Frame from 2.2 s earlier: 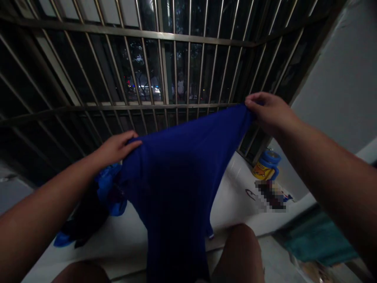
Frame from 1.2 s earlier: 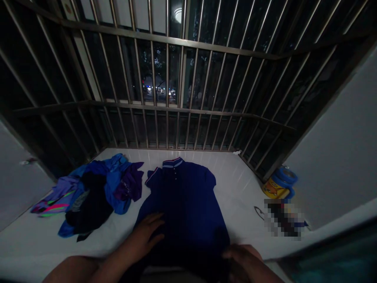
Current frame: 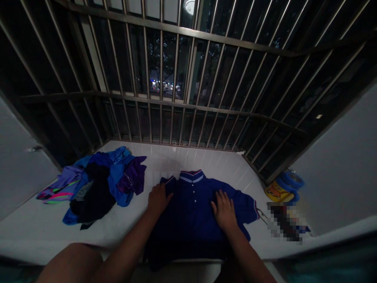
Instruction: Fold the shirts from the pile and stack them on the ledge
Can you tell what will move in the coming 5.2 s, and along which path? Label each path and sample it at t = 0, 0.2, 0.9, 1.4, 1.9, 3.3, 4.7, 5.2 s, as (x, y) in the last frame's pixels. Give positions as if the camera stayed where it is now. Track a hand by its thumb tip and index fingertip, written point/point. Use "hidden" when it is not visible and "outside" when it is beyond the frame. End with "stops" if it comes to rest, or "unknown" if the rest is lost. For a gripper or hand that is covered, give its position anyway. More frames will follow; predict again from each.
blue polo shirt: (193, 219) (191, 216) (187, 216) (187, 211) (184, 202) (191, 207) (194, 209) (181, 210)
left hand: (170, 193)/(165, 186) (160, 190)/(156, 193) (140, 200)/(137, 188) (165, 188)/(161, 178) (168, 174)/(163, 167) (168, 172)/(171, 167) (202, 170)/(202, 168) (212, 186)/(213, 179)
right hand: (214, 203)/(217, 194) (204, 204)/(208, 194) (205, 204)/(208, 195) (202, 196)/(206, 187) (199, 180)/(204, 174) (232, 184)/(239, 186) (222, 208)/(221, 204) (221, 210)/(223, 198)

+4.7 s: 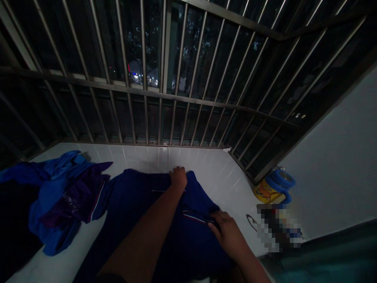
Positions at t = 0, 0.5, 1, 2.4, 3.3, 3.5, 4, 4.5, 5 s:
blue polo shirt: (174, 228) (158, 229) (175, 229) (166, 239) (166, 224) (165, 221) (164, 235) stops
left hand: (185, 174)/(185, 171) (197, 194)/(198, 183) (149, 186)/(146, 176) (112, 216)/(123, 212) (148, 165)/(143, 167) (144, 159)/(140, 158) (106, 230)/(116, 218) (133, 204)/(142, 189) (121, 214)/(121, 199)
right hand: (209, 223)/(208, 215) (207, 222)/(210, 206) (226, 223)/(226, 206) (168, 207)/(168, 210) (197, 170)/(196, 173) (201, 162)/(199, 163) (218, 233)/(210, 222) (201, 203)/(202, 191) (204, 213)/(207, 204)

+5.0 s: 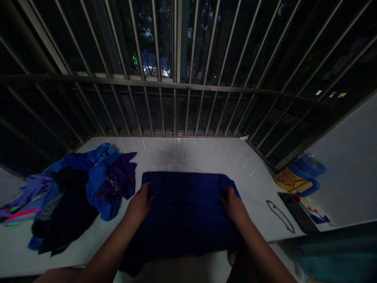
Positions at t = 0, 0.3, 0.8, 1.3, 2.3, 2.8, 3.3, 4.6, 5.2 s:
blue polo shirt: (186, 214) (184, 213) (187, 208) (190, 199) (192, 223) (187, 204) (186, 211) (190, 201) (189, 202)
left hand: (150, 195)/(149, 184) (143, 195)/(148, 185) (166, 179)/(164, 169) (165, 162)/(163, 156) outside/(116, 269) (113, 228)/(117, 228) unknown
right hand: (223, 197)/(226, 190) (224, 197)/(226, 190) (211, 180)/(213, 171) (212, 161)/(214, 155) (284, 258)/(275, 249) (264, 224)/(262, 227) (258, 238)/(249, 234) (234, 192)/(227, 188) (230, 223)/(225, 209)

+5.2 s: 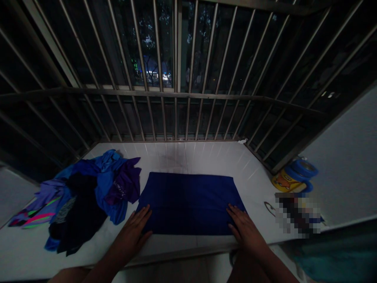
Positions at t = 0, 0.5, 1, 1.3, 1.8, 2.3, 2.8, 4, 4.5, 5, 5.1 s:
blue polo shirt: (190, 204) (190, 204) (190, 215) (189, 204) (189, 203) (204, 205) (182, 208) (183, 207) (182, 207) (184, 208) (193, 204)
left hand: (149, 229)/(152, 213) (160, 196)/(162, 194) (126, 278)/(135, 263) (137, 210)/(137, 210) (136, 211)/(136, 209) (156, 217)/(157, 218) (156, 207)/(159, 214) (164, 210)/(171, 197) (169, 218)/(167, 203) (162, 219)/(160, 202) (159, 218)/(158, 203)
right hand: (230, 224)/(225, 210) (224, 211)/(221, 202) (262, 245)/(248, 239) (247, 209)/(245, 210) (237, 207)/(243, 208) (246, 183)/(251, 186) (156, 222)/(154, 220) (190, 200)/(192, 186) (190, 200)/(192, 186) (203, 200)/(205, 202) (213, 196)/(213, 200)

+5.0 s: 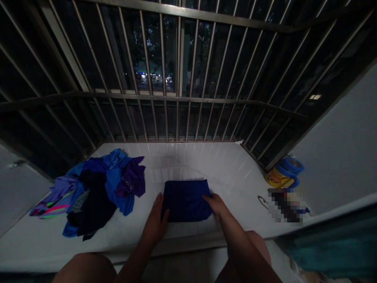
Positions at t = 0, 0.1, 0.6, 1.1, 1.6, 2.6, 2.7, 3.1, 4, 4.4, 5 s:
blue polo shirt: (186, 200) (195, 197) (212, 193) (217, 178) (243, 166) (242, 171) stops
purple jersey with pink-striped sleeve: (131, 178) (131, 178) (131, 178) (131, 178) (131, 178) (132, 176) (132, 175) (184, 212) (200, 244) (204, 246) (201, 179)
left hand: (167, 210)/(164, 195) (164, 209)/(162, 196) (167, 211)/(169, 206) (168, 211)/(170, 209) (166, 211)/(170, 207) (139, 193)/(140, 187) (137, 192)/(138, 188) (192, 244)/(195, 245) (194, 257)/(189, 213) unknown
right hand: (204, 194)/(205, 196) (212, 190)/(212, 194) (200, 229)/(200, 229) (208, 195)/(206, 184) (226, 167)/(230, 164) (209, 205)/(209, 197) (209, 205)/(209, 197) (208, 211)/(202, 200) (198, 221)/(197, 233) (229, 230)/(233, 224) (213, 209)/(209, 201)

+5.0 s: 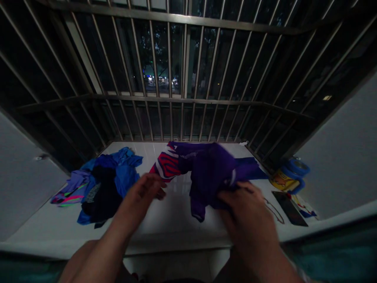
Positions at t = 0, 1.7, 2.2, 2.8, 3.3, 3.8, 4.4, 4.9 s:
purple jersey with pink-striped sleeve: (203, 173) (190, 222) (185, 219) (179, 217) (183, 208) (188, 207) (182, 207) (182, 206)
left hand: (157, 179)/(158, 178) (140, 236)/(146, 230) unknown
right hand: (214, 200)/(210, 194) (217, 229)/(207, 219) unknown

